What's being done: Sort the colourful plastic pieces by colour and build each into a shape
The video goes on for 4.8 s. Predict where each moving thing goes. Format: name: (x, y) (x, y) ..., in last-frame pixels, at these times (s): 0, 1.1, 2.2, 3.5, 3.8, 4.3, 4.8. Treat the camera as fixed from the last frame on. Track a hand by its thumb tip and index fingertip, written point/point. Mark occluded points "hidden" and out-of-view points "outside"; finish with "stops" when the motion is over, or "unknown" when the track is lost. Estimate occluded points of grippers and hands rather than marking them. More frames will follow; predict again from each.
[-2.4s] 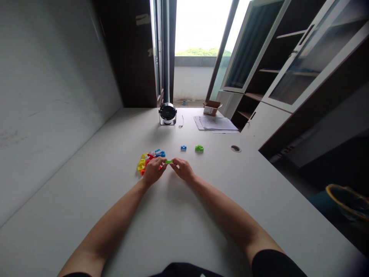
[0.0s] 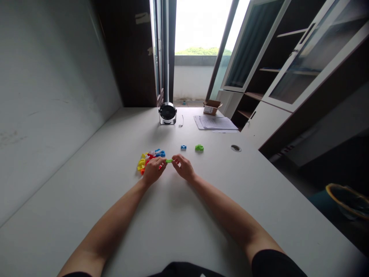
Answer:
green plastic piece: (170, 161) (208, 145) (204, 149) stops
left hand: (166, 163)/(168, 161) (165, 163)/(167, 162) (158, 161)/(160, 159) (162, 163)/(162, 162) (161, 166)/(164, 163) (167, 167)/(167, 162) (165, 167)/(167, 162)
right hand: (173, 162)/(172, 160) (210, 147)/(210, 146) (208, 149)/(206, 147) (176, 163)/(173, 164) stops

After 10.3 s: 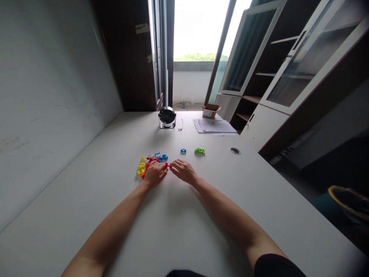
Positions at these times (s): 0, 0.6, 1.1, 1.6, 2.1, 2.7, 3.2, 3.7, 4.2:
red plastic piece: (167, 165) (167, 165) (172, 160) (211, 146) (215, 152) stops
left hand: (167, 169)/(166, 171) (166, 169)/(165, 172) (166, 168)/(165, 172) (163, 172)/(167, 173) (159, 174)/(168, 173) (153, 167)/(159, 166) (165, 168)/(165, 166) stops
right hand: (171, 169)/(170, 168) (171, 169)/(168, 169) (177, 164)/(173, 163) (213, 150)/(212, 148) (214, 154)/(215, 153) (179, 159)/(179, 158) (171, 170)/(170, 169) (170, 171)/(169, 167) (171, 171)/(168, 165)

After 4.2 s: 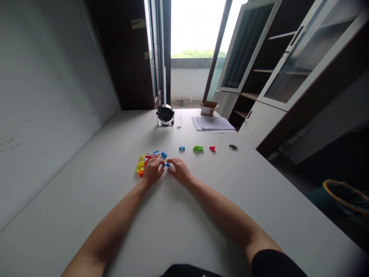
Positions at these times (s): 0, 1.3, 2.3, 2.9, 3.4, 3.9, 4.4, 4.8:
blue plastic bolt piece: (167, 165) (167, 162) (167, 163) (166, 163) (179, 152) (186, 152) stops
right hand: (170, 169)/(167, 163) (173, 163)/(169, 159) (169, 167)/(165, 159) (168, 168)/(166, 162) (182, 156)/(182, 151) (187, 154)/(187, 150) stops

